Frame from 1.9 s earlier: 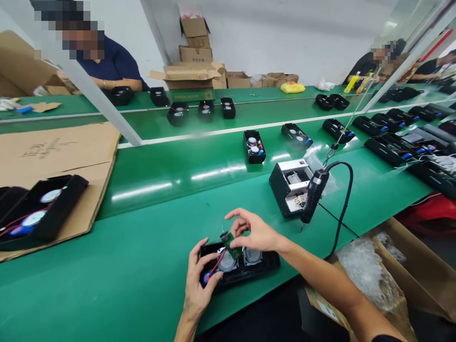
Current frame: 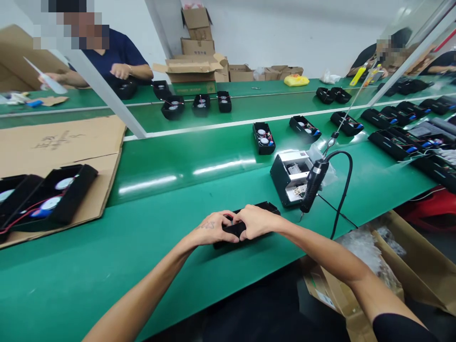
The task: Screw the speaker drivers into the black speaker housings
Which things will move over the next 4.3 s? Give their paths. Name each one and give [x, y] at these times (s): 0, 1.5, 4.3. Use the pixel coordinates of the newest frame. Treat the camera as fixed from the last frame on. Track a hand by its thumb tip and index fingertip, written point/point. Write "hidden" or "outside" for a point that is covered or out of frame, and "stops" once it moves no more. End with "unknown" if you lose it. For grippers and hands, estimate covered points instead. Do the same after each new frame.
black speaker housing with two drivers: [246, 224] [250, 236] [252, 228]
black electric screwdriver: [313, 185] [317, 192] [323, 170]
left hand: [238, 240]/[226, 239] [242, 256]/[237, 256] [255, 243]/[255, 237]
right hand: [241, 240]/[234, 231] [303, 190]/[309, 189] [303, 178]/[309, 173]

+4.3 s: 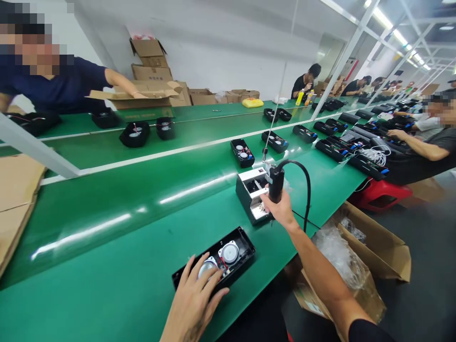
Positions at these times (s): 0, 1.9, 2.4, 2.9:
black electric screwdriver: [275, 187] [287, 234] [286, 183] [292, 222]
right hand: [261, 197]/[266, 191] [261, 237]/[270, 221] [266, 186]/[273, 183] [267, 231]/[271, 220]

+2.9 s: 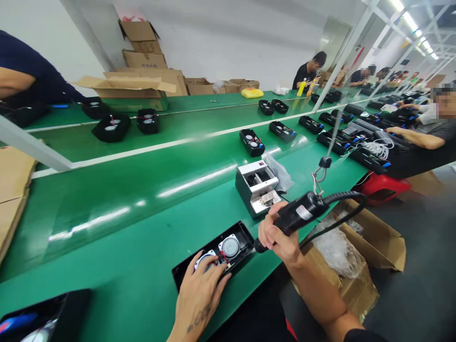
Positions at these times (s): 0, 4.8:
black speaker housing with two drivers: [215, 258] [213, 154]
black speaker housing with two drivers: [46, 320] [213, 274]
black electric screwdriver: [294, 217] [271, 194]
left hand: [225, 269]/[228, 266] [173, 294]/[175, 284]
right hand: [268, 226]/[272, 215] [244, 267]/[235, 264]

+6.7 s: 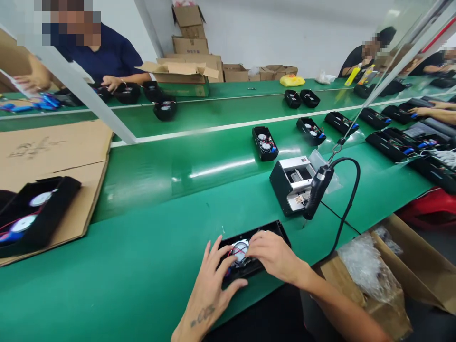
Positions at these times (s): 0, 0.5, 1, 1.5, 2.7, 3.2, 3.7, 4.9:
left hand: [239, 273]/[237, 258] [219, 268]/[216, 259] [238, 270]/[241, 262] [226, 258]/[233, 244] [242, 278]/[240, 264] [230, 268]/[232, 252] [240, 259]/[241, 260] [216, 263]/[224, 256]
right hand: [252, 253]/[244, 257] [251, 249]/[247, 252] [250, 259]/[245, 263] [259, 254]/[252, 262] [247, 267]/[244, 268] [257, 264]/[253, 276] [259, 274]/[257, 280] [276, 262]/[275, 281]

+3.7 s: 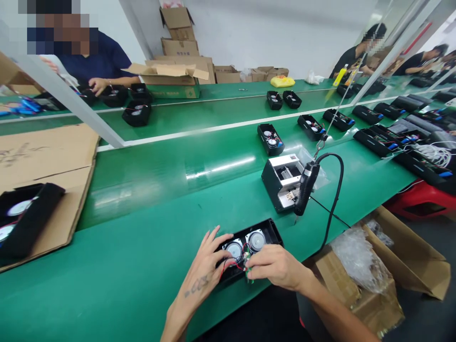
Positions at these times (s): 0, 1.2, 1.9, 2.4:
left hand: [232, 259]/[233, 260] [208, 264]/[216, 257] [229, 276]/[224, 259] [230, 282]/[225, 258]
right hand: [251, 272]/[249, 278] [267, 259]/[266, 278] [239, 265]/[238, 267] [242, 287]/[239, 289]

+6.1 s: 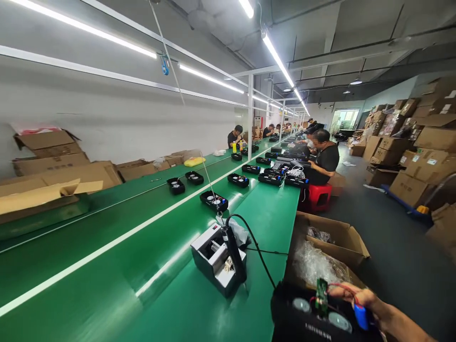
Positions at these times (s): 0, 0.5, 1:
black speaker housing with two drivers: hidden [278, 233] [267, 236]

